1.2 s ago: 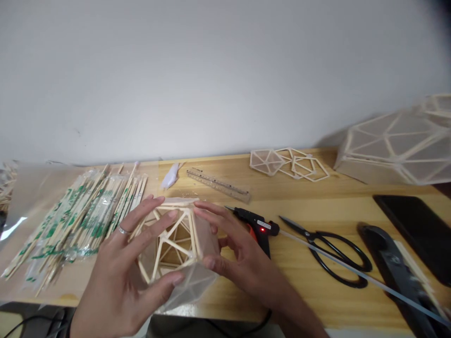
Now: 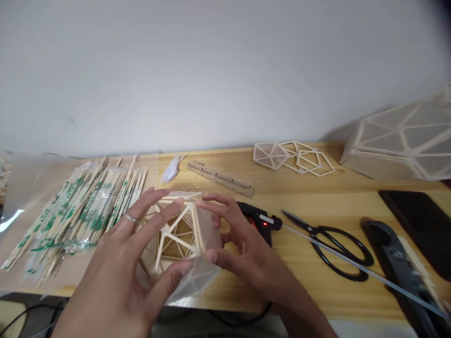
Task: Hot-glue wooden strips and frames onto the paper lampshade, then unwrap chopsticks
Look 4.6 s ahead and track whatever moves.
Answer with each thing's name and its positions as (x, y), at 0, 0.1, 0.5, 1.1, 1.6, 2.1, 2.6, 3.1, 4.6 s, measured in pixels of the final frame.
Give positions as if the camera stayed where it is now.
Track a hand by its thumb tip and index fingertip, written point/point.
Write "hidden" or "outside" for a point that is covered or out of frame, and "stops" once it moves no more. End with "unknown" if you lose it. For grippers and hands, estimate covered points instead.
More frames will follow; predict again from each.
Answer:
left hand: (182, 255)/(182, 206) (182, 255)/(182, 206) (181, 253)/(183, 207) (180, 250)/(183, 207) (180, 249)/(182, 207) (179, 249)/(184, 206) (176, 250)/(187, 208) stops

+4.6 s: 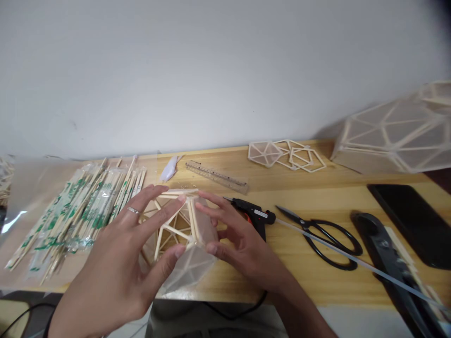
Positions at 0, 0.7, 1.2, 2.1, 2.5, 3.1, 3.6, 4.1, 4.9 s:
left hand: (174, 240)/(185, 203) (174, 240)/(186, 203) (175, 240)/(187, 204) (174, 241)/(185, 204) (174, 241)/(186, 203) (174, 241)/(184, 203) (156, 238)/(184, 205) (166, 248)/(184, 204) (169, 246)/(186, 200)
right hand: (203, 248)/(195, 207) (199, 240)/(194, 207) (197, 237)/(194, 206) (197, 237)/(193, 200) (197, 240)/(192, 200) (197, 239)/(193, 200) (200, 238)/(194, 200) (199, 238)/(193, 202) (194, 249)/(192, 201)

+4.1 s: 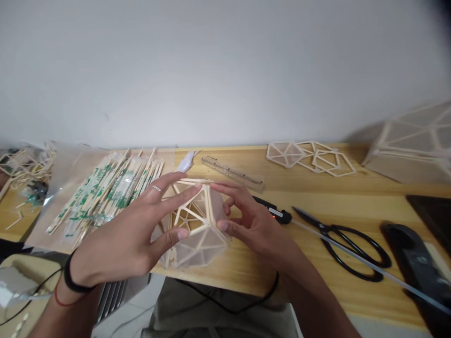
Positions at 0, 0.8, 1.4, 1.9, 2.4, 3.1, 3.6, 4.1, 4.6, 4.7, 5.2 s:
small polyhedral lampshade of paper and wooden sticks: (192, 225) (192, 221) (191, 222) (185, 222) (184, 222) (185, 219) stops
left hand: (182, 225)/(202, 188) (185, 224)/(204, 184) (183, 225)/(199, 186) (175, 212)/(172, 169) (170, 208)/(175, 174) (169, 209)/(175, 171) (172, 208)/(178, 172) (173, 209)/(178, 170) (173, 207)/(178, 170) (174, 208)/(178, 169) (173, 210)/(174, 169)
right hand: (213, 221)/(209, 189) (208, 230)/(208, 188) (208, 233)/(208, 189) (211, 233)/(209, 192) (218, 231)/(212, 195) (211, 230)/(209, 196) (208, 233)/(209, 191) (208, 233)/(209, 192) (209, 232)/(209, 192) (210, 232)/(209, 192) (214, 230)/(210, 193)

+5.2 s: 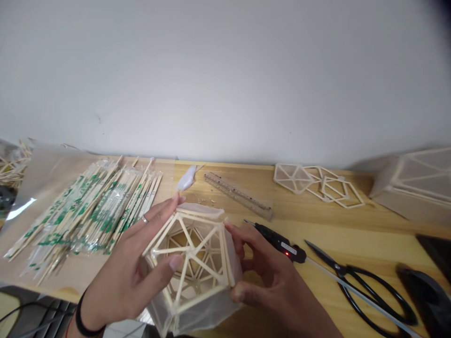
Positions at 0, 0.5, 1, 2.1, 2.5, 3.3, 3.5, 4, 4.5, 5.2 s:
small polyhedral lampshade of paper and wooden sticks: (193, 269) (193, 269) (193, 269) (193, 269) (193, 272) (193, 269) (198, 265) (199, 267) (204, 294) (207, 298)
left hand: (176, 251)/(181, 199) (179, 250)/(183, 201) (178, 247)/(183, 207) (174, 244)/(183, 206) (167, 248)/(168, 195) (167, 313)/(155, 227) (193, 334)/(163, 226) (191, 292)/(159, 223) (166, 320)/(160, 229) (199, 336)/(188, 238)
right hand: (232, 291)/(221, 227) (231, 292)/(220, 228) (231, 288)/(219, 227) (227, 294)/(222, 226) (233, 299)/(223, 234) (233, 283)/(227, 225) (240, 273)/(232, 227) (239, 277)/(236, 235) (234, 324)/(232, 247) (228, 333)/(238, 258)

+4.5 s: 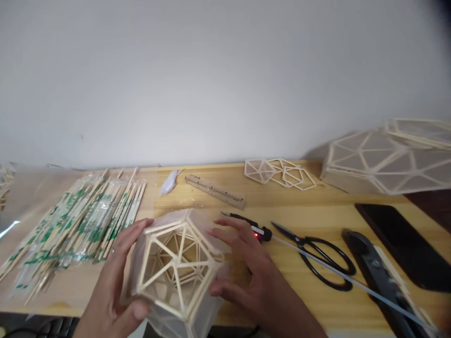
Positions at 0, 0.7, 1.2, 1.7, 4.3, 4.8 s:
black hot glue gun with orange trigger: (252, 231) (252, 231) (252, 231) (253, 231) hidden (274, 325)
left hand: (147, 297)/(142, 226) (173, 302)/(164, 229) (174, 301)/(165, 231) (194, 329)/(147, 231) (184, 312)/(159, 231) (184, 312)/(161, 232)
right hand: (202, 290)/(203, 233) (199, 300)/(202, 238) (200, 299)/(199, 236) (252, 237)/(261, 249) unknown

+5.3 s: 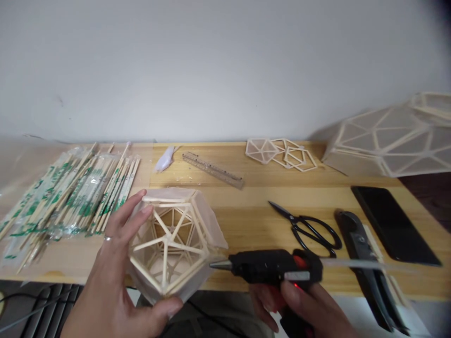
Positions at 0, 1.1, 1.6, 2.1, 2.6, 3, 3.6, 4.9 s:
black hot glue gun with orange trigger: (278, 273) (236, 208) stops
left hand: (178, 282)/(153, 205) (170, 280)/(180, 245) (159, 273)/(193, 259) (164, 276)/(201, 257) (180, 299)/(165, 229) (156, 273)/(159, 216) (160, 283)/(142, 188) (157, 291)/(150, 194)
right hand: (287, 268)/(271, 295) (210, 268)/(213, 237) (206, 264)/(210, 240) (207, 262)/(210, 244) (207, 263)/(209, 244) (209, 260)/(210, 244) (209, 258)/(209, 245) (210, 256)/(211, 241)

